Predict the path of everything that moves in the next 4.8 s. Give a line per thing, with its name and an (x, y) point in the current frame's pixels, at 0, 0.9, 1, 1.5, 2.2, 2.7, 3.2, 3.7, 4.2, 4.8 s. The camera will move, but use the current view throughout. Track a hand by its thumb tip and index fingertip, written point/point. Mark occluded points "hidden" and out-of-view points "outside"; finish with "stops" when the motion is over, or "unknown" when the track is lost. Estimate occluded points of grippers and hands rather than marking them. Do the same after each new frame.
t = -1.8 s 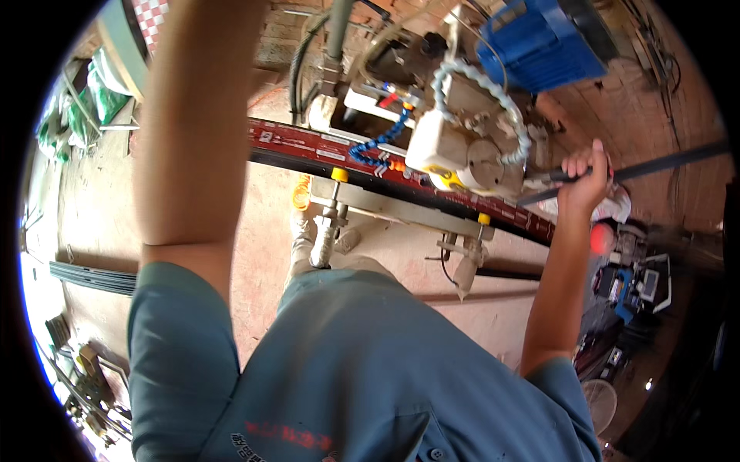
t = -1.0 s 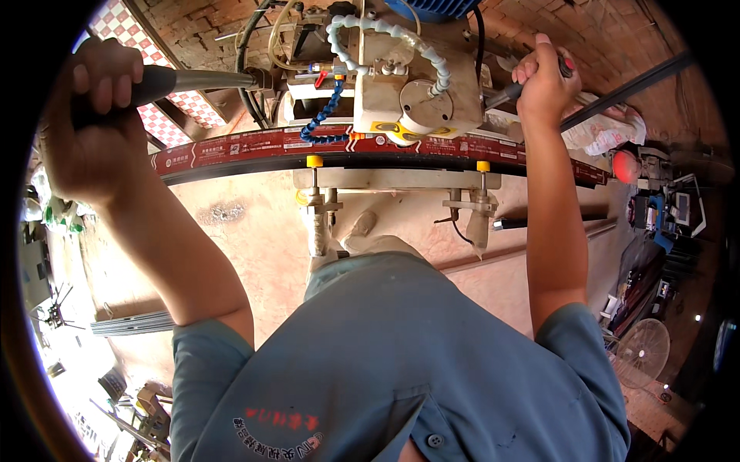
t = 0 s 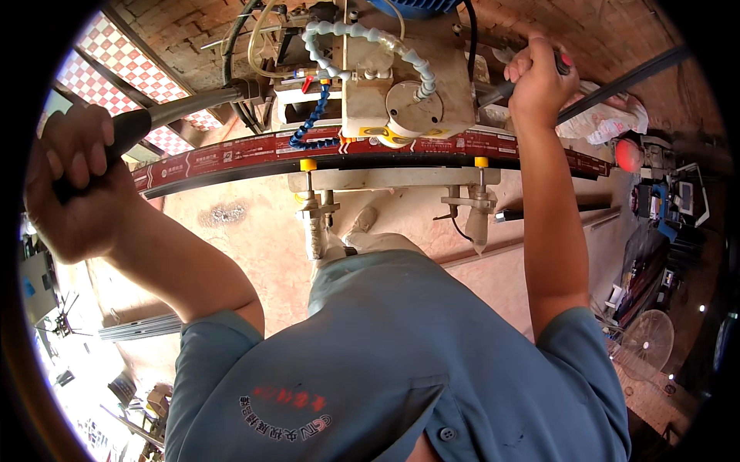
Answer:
long metal lever with black grip: (150, 118) (153, 119) (154, 119) (155, 109) (154, 116) (154, 131) (181, 177) (178, 177) (187, 209) (216, 232)
right hand: (534, 37)/(527, 42) (530, 30)/(529, 45) (532, 30)/(529, 43) (528, 28)/(521, 45) (528, 27)/(519, 37) (533, 29)/(530, 40) (528, 34)/(528, 51) (523, 40)/(528, 59) (532, 40)/(533, 54) (523, 46)/(525, 67)

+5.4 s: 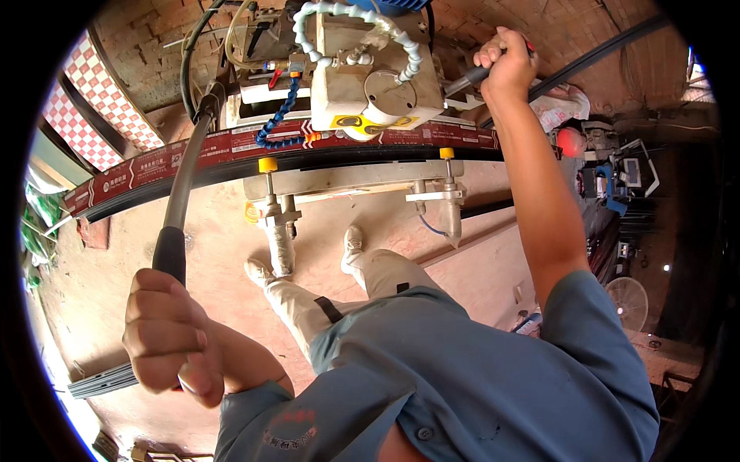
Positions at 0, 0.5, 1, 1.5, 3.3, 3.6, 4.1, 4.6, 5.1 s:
long metal lever with black grip: (175, 219) (197, 238) (199, 240) (195, 236) (202, 237) (204, 238) (206, 240) (205, 244) (219, 252)
left hand: (193, 365)/(196, 361) (250, 382)/(232, 365) (259, 392)/(236, 368) (251, 381)/(234, 362) (261, 380)/(242, 363) (267, 386)/(245, 365) (269, 383)/(244, 360) (265, 386)/(244, 368) (266, 364)/(254, 358)

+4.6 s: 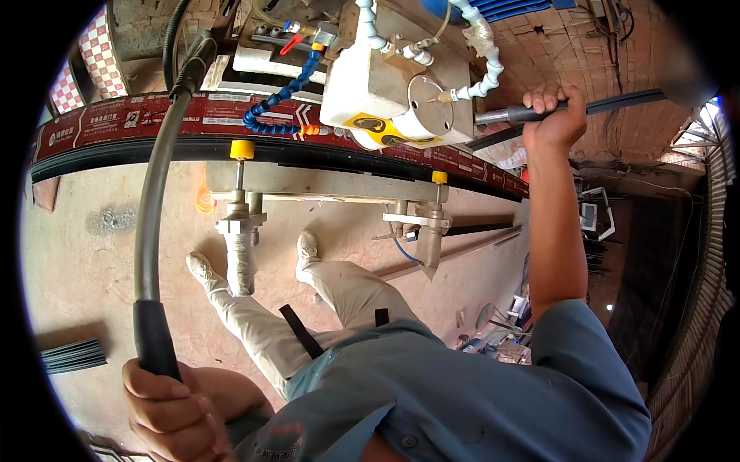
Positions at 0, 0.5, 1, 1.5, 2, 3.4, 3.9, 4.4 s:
long metal lever with black grip: (147, 260) (166, 266) (171, 262) (168, 261) (172, 260) hidden hidden hidden
milling head with blue motor and handle: (401, 98) (409, 90) (413, 92) (409, 92) (408, 96) (442, 95) (501, 106) (513, 106)
left hand: outside/(211, 441) (240, 436)/(218, 420) (239, 433)/(218, 417) (239, 427)/(216, 417) (241, 424)/(214, 407) unknown
right hand: (567, 82)/(565, 96) (569, 81)/(566, 95) (569, 84)/(567, 98) (567, 82)/(565, 95) (567, 87)/(566, 100) (598, 95)/(564, 100) (604, 73)/(583, 85) (604, 73)/(585, 86)

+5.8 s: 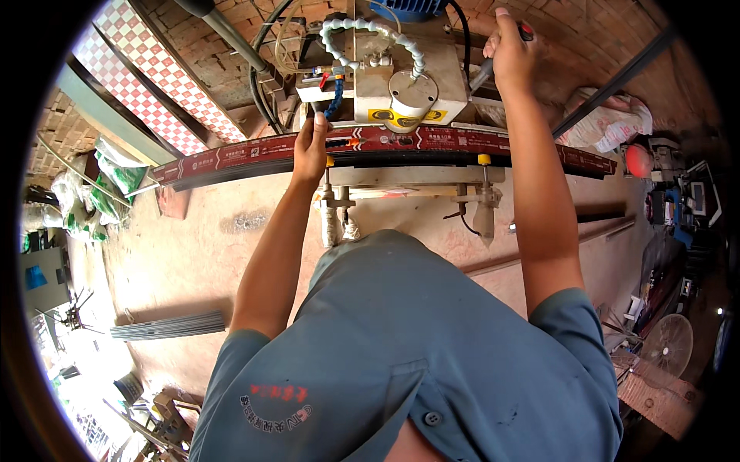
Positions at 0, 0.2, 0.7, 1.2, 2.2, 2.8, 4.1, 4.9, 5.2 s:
milling head with blue motor and handle: (410, 84) (410, 83) (411, 87) (412, 86) (411, 88) (414, 87) (389, 74) (424, 94) (422, 94)
left hand: (322, 116)/(328, 134) (316, 109)/(326, 130) (327, 95)/(337, 116) (333, 91)/(345, 117) (320, 115)/(330, 139) (325, 116)/(339, 138) (287, 80)/(302, 82) (321, 41)/(326, 57) (322, 43)/(321, 55)
right hand: (499, 12)/(504, 35) (504, 11)/(500, 32) (506, 11)/(502, 28) (505, 10)/(501, 29) (503, 10)/(498, 28) (508, 11)/(502, 29) outside (342, 35)/(349, 21) (347, 37)/(348, 19)

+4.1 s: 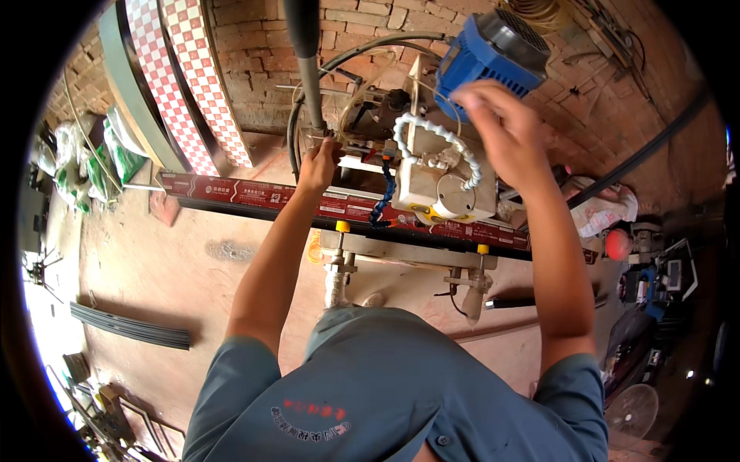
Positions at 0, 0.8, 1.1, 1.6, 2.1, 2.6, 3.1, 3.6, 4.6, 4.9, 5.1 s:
milling head with blue motor and handle: (445, 185) (450, 188) (447, 186) (450, 187) (455, 186) (455, 187) (456, 188) (461, 186) stops
left hand: (327, 137)/(340, 143) (368, 107)/(368, 125) (368, 109)/(366, 123) (374, 94)/(362, 103) (385, 89)/(367, 90) (386, 98)/(373, 103) (393, 99)/(385, 110) (399, 98)/(390, 113) (403, 101)/(399, 114) (403, 104)/(392, 117) (402, 105)/(389, 117)
right hand: (475, 98)/(462, 96) (390, 109)/(398, 94) (394, 112)/(398, 93) (399, 113)/(390, 89) (407, 108)/(395, 89) (409, 106)/(397, 91) (413, 109)/(403, 91) (420, 112)/(409, 82) (426, 113)/(418, 95) stops

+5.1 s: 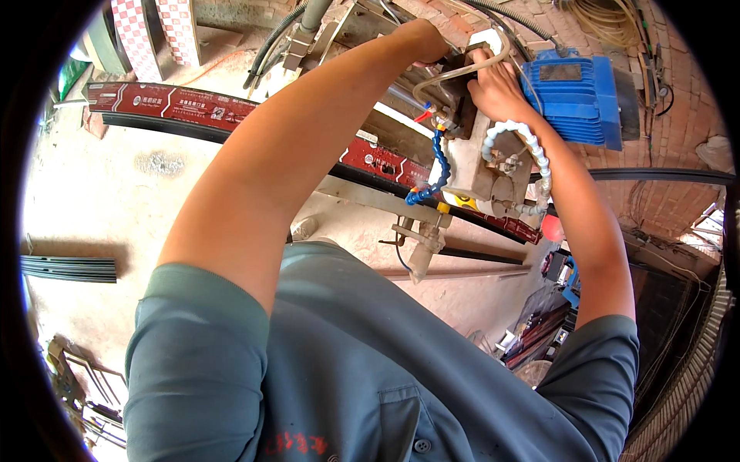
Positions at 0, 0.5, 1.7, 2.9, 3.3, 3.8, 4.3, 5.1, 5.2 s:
long metal lever with black grip: (314, 13) (314, 13) (314, 13) outside outside (266, 13) (251, 19) (213, 40) (218, 38)
left hand: (449, 56)/(426, 61) (459, 58)/(442, 58) (448, 59)/(431, 58) unknown
right hand: (477, 81)/(476, 60) (475, 80)/(477, 58) (461, 80)/(463, 67) (581, 184)/(571, 189) (571, 179)/(562, 188) (572, 182)/(564, 186) (572, 183)/(566, 194) stops

